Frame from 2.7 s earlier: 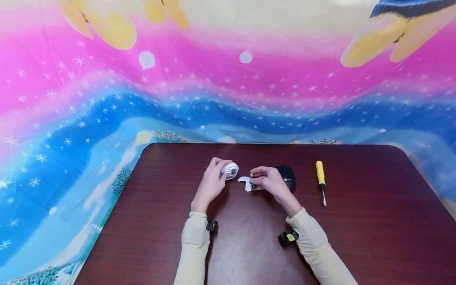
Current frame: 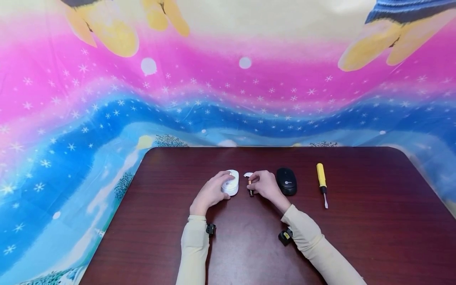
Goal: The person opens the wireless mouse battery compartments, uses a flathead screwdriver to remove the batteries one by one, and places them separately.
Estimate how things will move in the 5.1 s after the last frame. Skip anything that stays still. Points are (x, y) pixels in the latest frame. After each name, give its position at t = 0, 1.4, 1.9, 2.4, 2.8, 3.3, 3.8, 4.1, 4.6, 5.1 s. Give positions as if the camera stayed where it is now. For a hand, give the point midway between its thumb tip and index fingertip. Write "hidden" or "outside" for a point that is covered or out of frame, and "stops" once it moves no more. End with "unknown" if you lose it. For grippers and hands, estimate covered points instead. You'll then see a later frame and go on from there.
black and copper battery: (251, 188) hidden hidden (242, 190) stops
left hand: (234, 188) (261, 180) (280, 182) (287, 184) (288, 183) (287, 183) (285, 182) (288, 175) (285, 167) (279, 167)
right hand: (250, 185) (287, 170) (299, 174) (300, 179) (296, 182) (293, 183) (291, 182) (293, 174) (289, 166) (285, 168)

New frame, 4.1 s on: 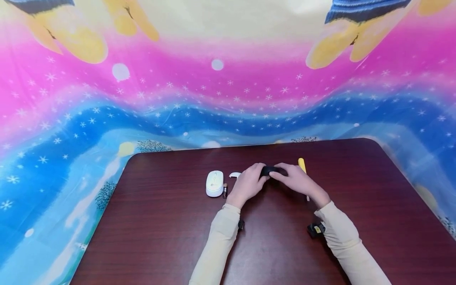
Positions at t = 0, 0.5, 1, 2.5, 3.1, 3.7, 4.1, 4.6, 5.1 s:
black wireless mouse: (269, 172) (266, 174) (262, 175) (259, 176) stops
yellow-handled flathead screwdriver: (304, 172) (304, 172) (304, 172) (304, 172) (304, 172) (304, 172) (304, 172) (296, 176) (294, 175)
left hand: (270, 172) (266, 164) (261, 164) (259, 166) stops
right hand: (274, 171) (270, 163) (266, 165) (280, 161) (285, 168) (285, 165) (296, 162) (306, 163) (306, 170)

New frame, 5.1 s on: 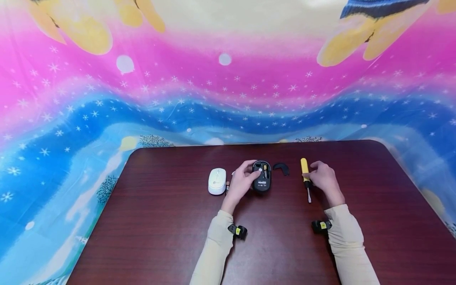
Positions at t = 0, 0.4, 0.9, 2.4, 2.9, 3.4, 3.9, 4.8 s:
black wireless mouse: (261, 176) (262, 176) (262, 176) (267, 180) (266, 180) (267, 181) (265, 181) (269, 182)
yellow-handled flathead screwdriver: (306, 177) (304, 178) (304, 169) (296, 154) (290, 155) (287, 158) (284, 156) (294, 152)
black and copper battery: (265, 171) (265, 171) (265, 171) (265, 171) (265, 171) (270, 176) (270, 175) (274, 178)
left hand: (262, 166) (262, 166) (263, 167) (267, 170) (267, 170) (266, 171) (267, 171) (271, 172)
right hand: (311, 171) (307, 175) (308, 163) (295, 152) (288, 153) (285, 157) (280, 158) (291, 153)

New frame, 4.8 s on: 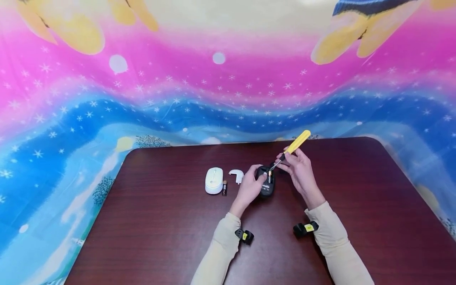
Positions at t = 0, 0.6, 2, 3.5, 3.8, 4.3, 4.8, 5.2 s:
yellow-handled flathead screwdriver: (290, 150) (293, 154) (301, 160) (302, 172) (301, 172) (298, 170) stops
right hand: (287, 151) (292, 154) (306, 159) (309, 168) (310, 165) (287, 160) (271, 166) (270, 169)

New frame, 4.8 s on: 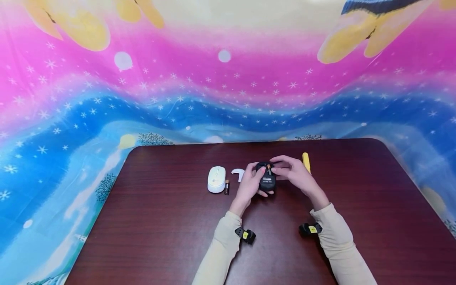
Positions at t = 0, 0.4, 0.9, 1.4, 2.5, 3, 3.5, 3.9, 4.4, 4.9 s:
black and copper battery: (269, 170) (271, 171) (271, 173) (271, 173) (270, 168) (269, 168) (277, 163) (283, 168) (287, 177) (285, 181)
right hand: (274, 165) (273, 169) (274, 172) (276, 171) (275, 160) (271, 166) (279, 157) (285, 161) (287, 170) (285, 176)

